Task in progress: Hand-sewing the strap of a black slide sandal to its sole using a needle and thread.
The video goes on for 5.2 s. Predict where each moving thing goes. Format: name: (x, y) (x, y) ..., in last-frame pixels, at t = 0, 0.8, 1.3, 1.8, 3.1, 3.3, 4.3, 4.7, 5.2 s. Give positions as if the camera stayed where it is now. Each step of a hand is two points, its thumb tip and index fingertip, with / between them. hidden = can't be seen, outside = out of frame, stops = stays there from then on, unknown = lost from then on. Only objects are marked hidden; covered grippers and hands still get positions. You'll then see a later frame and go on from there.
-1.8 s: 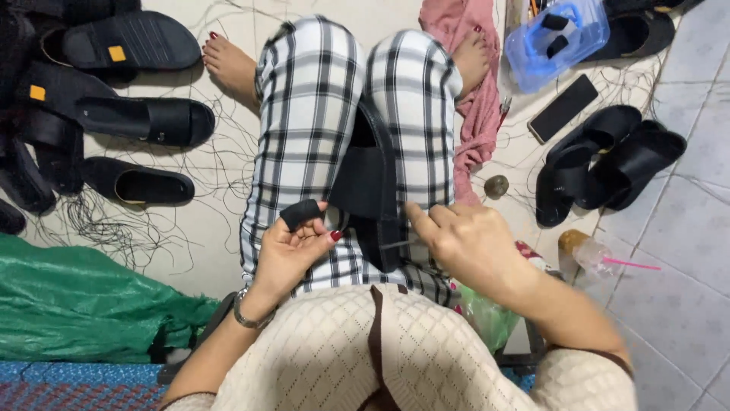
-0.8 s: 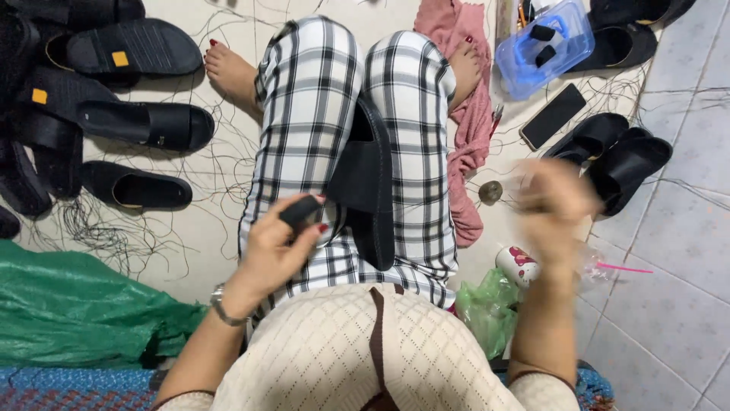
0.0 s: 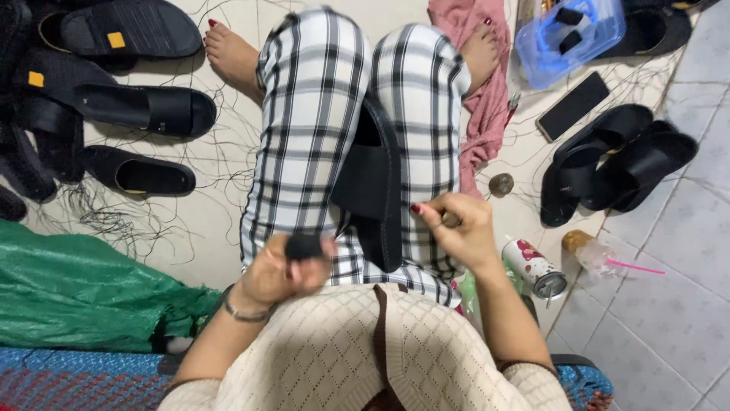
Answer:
sewing awl with wooden handle: (447, 218) (409, 236) (433, 230) (420, 221) (405, 217) (410, 221) (436, 245) (414, 253) hidden
black sewing thread: (340, 223) (298, 213) hidden hidden (348, 228) (343, 234) (346, 231) (353, 235) (445, 220)
left hand: (311, 273)/(325, 263) (232, 201)/(224, 222) (350, 208)/(350, 191) (358, 214)/(343, 206) (335, 248)/(334, 241) (341, 257)/(349, 240) (337, 245)/(336, 225) (342, 250)/(341, 230) (297, 243)/(293, 230)
right hand: (420, 208)/(425, 214) (387, 231)/(416, 174) (451, 234)/(424, 208) (424, 228)/(392, 214) (419, 230)/(403, 219) (411, 223)/(402, 221) (414, 264)/(414, 263) (435, 240)/(425, 228) (581, 206)/(592, 205)

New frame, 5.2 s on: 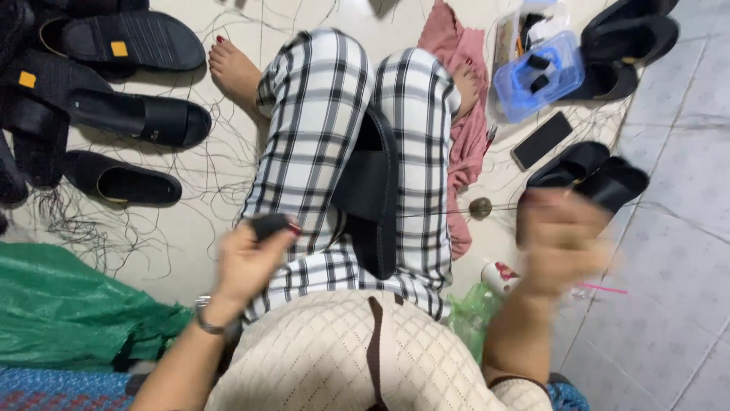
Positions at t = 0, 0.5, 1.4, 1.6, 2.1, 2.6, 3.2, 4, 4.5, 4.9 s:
black slide sandal: (370, 190) (370, 190) (370, 190) (370, 190) (367, 174) (367, 178) (367, 174) (386, 164) (362, 179) (362, 179)
sewing awl with wooden handle: hidden hidden (404, 235) (429, 220) (419, 207) (418, 213) (396, 213) (386, 210) (380, 208) (388, 198)
black sewing thread: (433, 213) (443, 207) (334, 235) (318, 234) hidden hidden hidden (402, 204) (329, 239) (327, 233)
left hand: (285, 232)/(282, 219) (331, 224)/(315, 229) (322, 269)/(293, 288) (239, 243)/(245, 257) (362, 241)/(358, 157) (386, 236)/(360, 173) (381, 235)/(368, 160) (373, 262)/(350, 221) (306, 261)/(311, 243) (352, 213)/(350, 204)
right hand: (555, 207)/(565, 205) (610, 201)/(620, 199) (385, 222)/(386, 227) (410, 208)/(410, 204) (419, 220)/(393, 197) (423, 233)/(397, 191) (404, 220)/(385, 200) (432, 182)/(432, 176) (392, 213)/(396, 215) (401, 201)/(405, 205)

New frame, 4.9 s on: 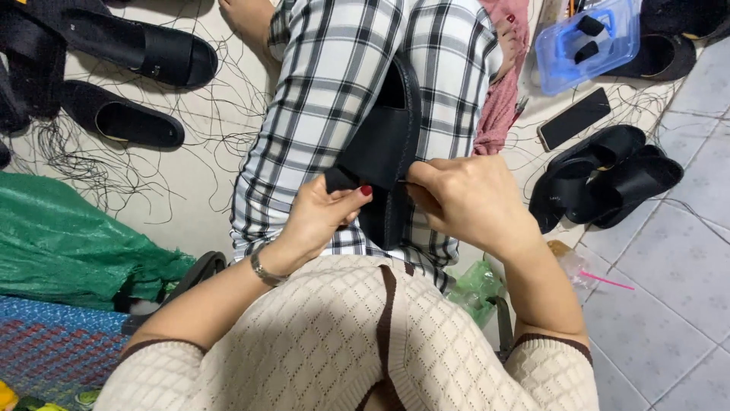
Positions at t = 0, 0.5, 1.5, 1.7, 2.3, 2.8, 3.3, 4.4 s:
sewing awl with wooden handle: (407, 182) (447, 202) (435, 192) (427, 194) (411, 189) (408, 184) hidden (407, 184)
black sewing thread: (337, 211) (336, 202) hidden hidden hidden (365, 208) hidden hidden
left hand: (366, 192)/(364, 183) (302, 203)/(292, 201) (392, 217)/(378, 153) (389, 218)/(386, 147) (393, 222)/(387, 137) (343, 228)/(353, 212) (354, 203)/(351, 185) (356, 207)/(357, 190)
right hand: (421, 187)/(425, 192) (462, 220)/(449, 183) (437, 200)/(411, 178) (433, 204)/(405, 181) (416, 194)/(406, 184) (422, 196)/(415, 181) (429, 192)/(417, 184) (428, 190)/(426, 189)

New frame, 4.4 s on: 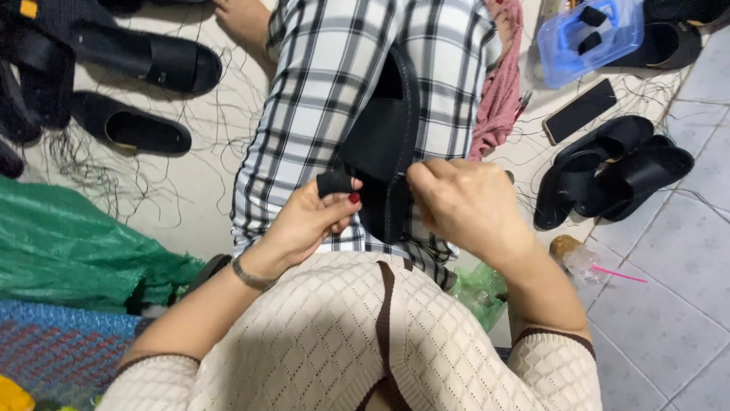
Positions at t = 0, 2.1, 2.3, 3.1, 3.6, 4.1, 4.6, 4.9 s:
black slide sandal: (382, 144) (382, 144) (382, 144) (382, 144) (382, 144) (392, 155) (382, 156) (393, 153)
sewing awl with wooden handle: (405, 175) hidden hidden (452, 194) (446, 189) (444, 202) (406, 194) (415, 188)
black sewing thread: hidden hidden (364, 191) (358, 204) hidden hidden hidden hidden
left hand: (356, 201)/(357, 184) (295, 188)/(291, 167) (349, 209)/(333, 210) (358, 232)/(329, 245) (311, 164)/(295, 110) (382, 185)/(372, 178) (374, 185)/(365, 193) (388, 181)/(378, 175)

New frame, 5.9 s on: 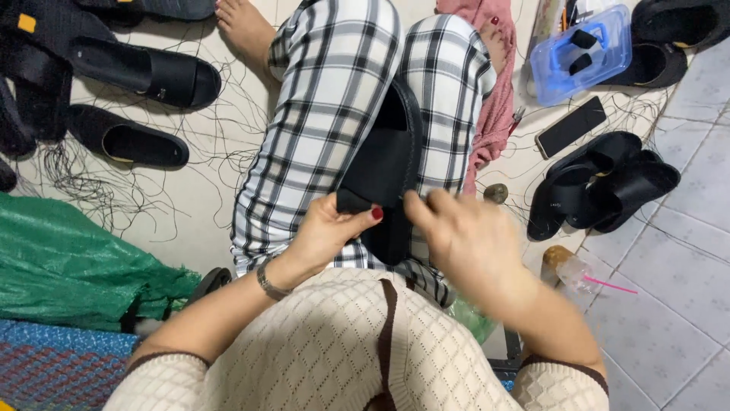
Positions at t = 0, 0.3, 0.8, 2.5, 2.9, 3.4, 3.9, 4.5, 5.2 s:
black slide sandal: (383, 171) (383, 171) (383, 171) (383, 171) (383, 171) (383, 171) (380, 183) (380, 190) (380, 190)
sewing awl with wooden handle: (408, 200) (453, 233) (439, 220) hidden (443, 237) (423, 231) (395, 234) (498, 224) (430, 281)
black sewing thread: hidden (334, 214) (335, 208) hidden (348, 225) (339, 227) hidden hidden hidden
left hand: (375, 215)/(369, 207) (310, 222)/(309, 206) (319, 210)/(316, 189) (292, 207)/(288, 189) (334, 277)/(347, 267) (319, 254)/(290, 268) (389, 270)/(363, 255) (142, 118)/(157, 119) (399, 296)/(367, 320)
right hand: (438, 212)/(417, 199) (449, 238)/(448, 192) (409, 209)/(416, 180) unknown

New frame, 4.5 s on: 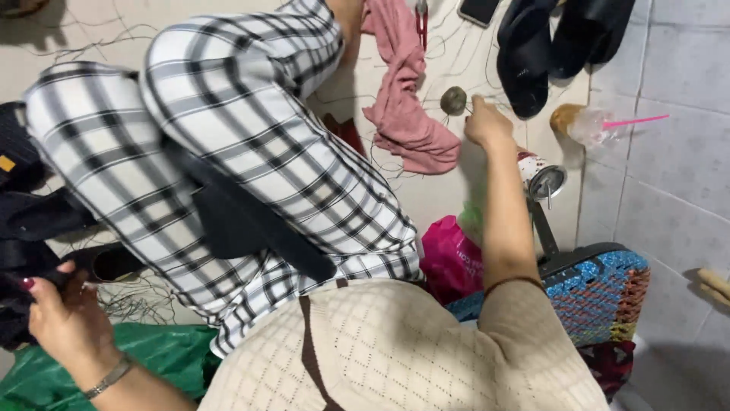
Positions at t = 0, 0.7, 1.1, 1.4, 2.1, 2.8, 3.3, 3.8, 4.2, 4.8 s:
black slide sandal: (242, 215) (242, 215) (242, 215) (242, 215) (253, 203) (251, 212) (243, 215) (239, 186) (248, 196) (224, 222)
sewing awl with wooden handle: (468, 110) (333, 276) (311, 314) (313, 315) (304, 212) (314, 221) (293, 222) (276, 199) (271, 210) (261, 229)
black sewing thread: hidden hidden hidden hidden hidden hidden hidden hidden (268, 242) (254, 269)
left hand: (34, 278)/(57, 264) (306, 313)/(292, 349) (315, 323)/(317, 349) (326, 337)/(316, 351) (295, 253)/(222, 189) (304, 249)/(232, 192) (289, 256)/(237, 199) (301, 242)/(272, 228) (289, 304)/(252, 267) (249, 295)/(241, 277)
right hand: (473, 121)/(479, 101) (323, 275)/(300, 259) (293, 325)/(285, 323) (296, 321)/(294, 310) (314, 220)/(269, 211) (331, 234)/(276, 207) (312, 227)/(271, 219) (291, 199)/(273, 192) (313, 170)/(308, 164) (275, 233)/(269, 222)

